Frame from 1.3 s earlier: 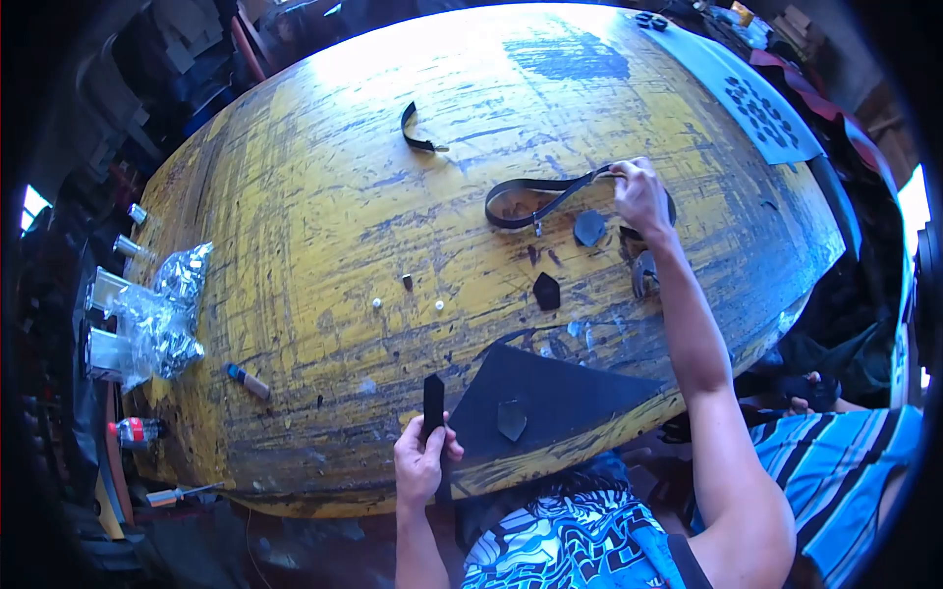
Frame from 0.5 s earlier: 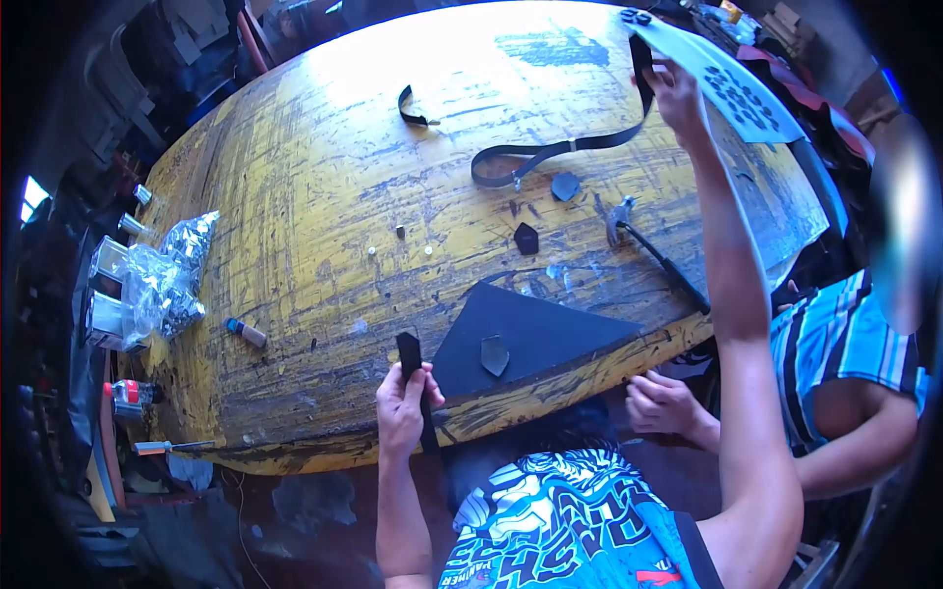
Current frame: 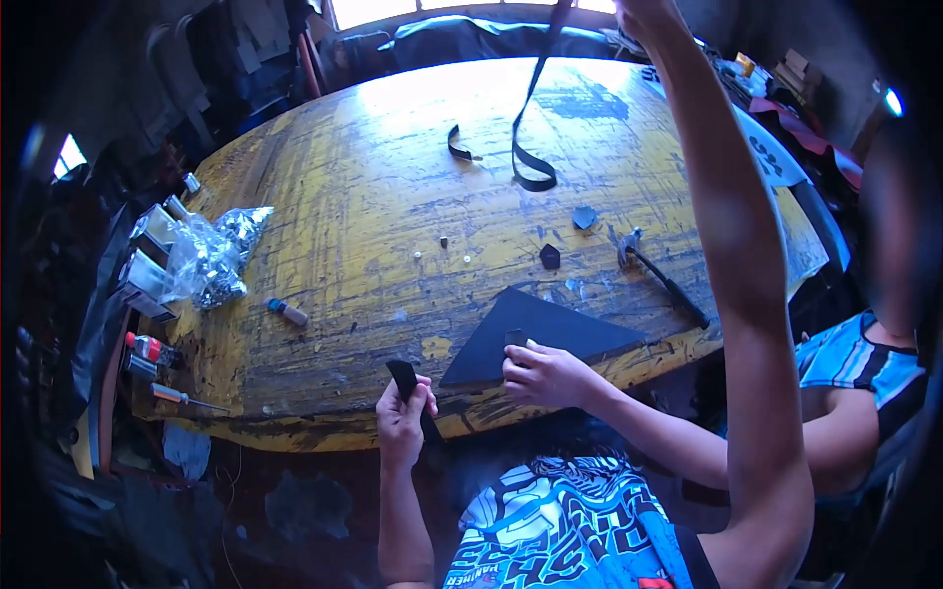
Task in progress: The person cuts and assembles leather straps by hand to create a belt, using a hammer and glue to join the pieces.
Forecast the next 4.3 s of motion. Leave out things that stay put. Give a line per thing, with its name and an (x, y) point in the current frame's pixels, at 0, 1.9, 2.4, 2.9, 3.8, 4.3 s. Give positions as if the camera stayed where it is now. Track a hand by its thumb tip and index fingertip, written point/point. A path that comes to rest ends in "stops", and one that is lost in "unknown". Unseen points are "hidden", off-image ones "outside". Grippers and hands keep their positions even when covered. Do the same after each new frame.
long black leather strap: (429, 427) (458, 558) (367, 516) (280, 456) (438, 419) (485, 365)
long black leather strap with metal slider: (517, 125) (566, 364) (685, 333) (747, 313) (587, 385) (538, 348)
left hand: (421, 382)/(426, 382) (497, 476)/(481, 460) unknown

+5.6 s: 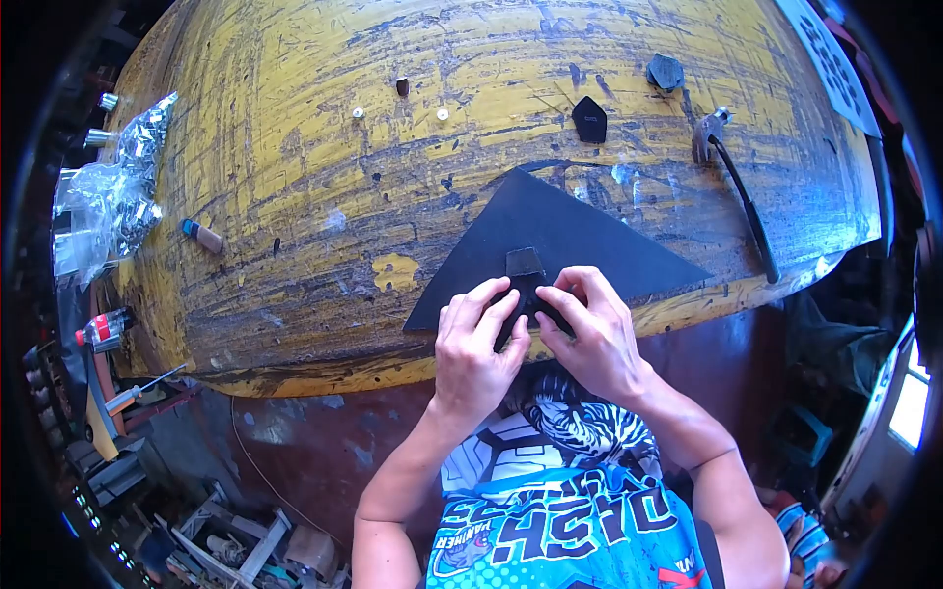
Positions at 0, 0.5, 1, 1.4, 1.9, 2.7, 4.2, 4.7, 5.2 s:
long black leather strap with metal slider: (554, 315) (560, 318) (560, 318) (559, 322) (554, 325) (553, 318) (575, 330) stops
short black strap with metal clip: hidden hidden hidden hidden hidden hidden outside (604, 18) (519, 168)
left hand: (517, 321)/(514, 295) (520, 322)/(517, 295) (523, 323)/(520, 296) (523, 324)/(519, 298) (521, 324)/(524, 297) (494, 334)/(523, 292) (533, 340)/(533, 298) stops
right hand: (546, 321)/(547, 291) (550, 322)/(548, 293) (552, 324)/(548, 294) (549, 329)/(546, 298) (545, 329)/(541, 292) (575, 326)/(546, 298) outside (588, 14)/(613, 28) (526, 221)/(544, 211)

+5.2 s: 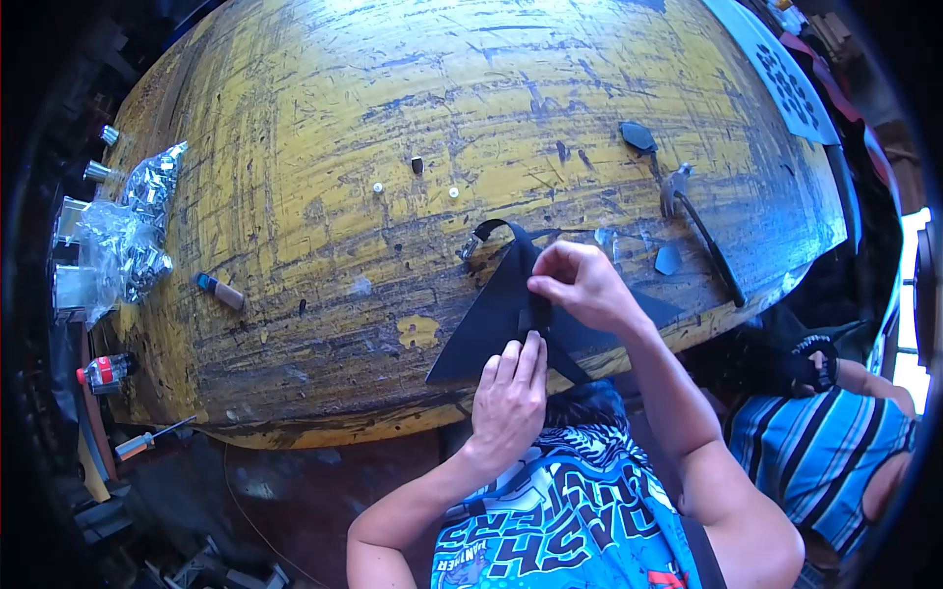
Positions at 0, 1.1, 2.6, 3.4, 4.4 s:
right hand: (528, 283)/(542, 273) (523, 292)/(525, 279) (536, 287)/(545, 282) (556, 338)/(547, 313) (675, 277)/(677, 266)

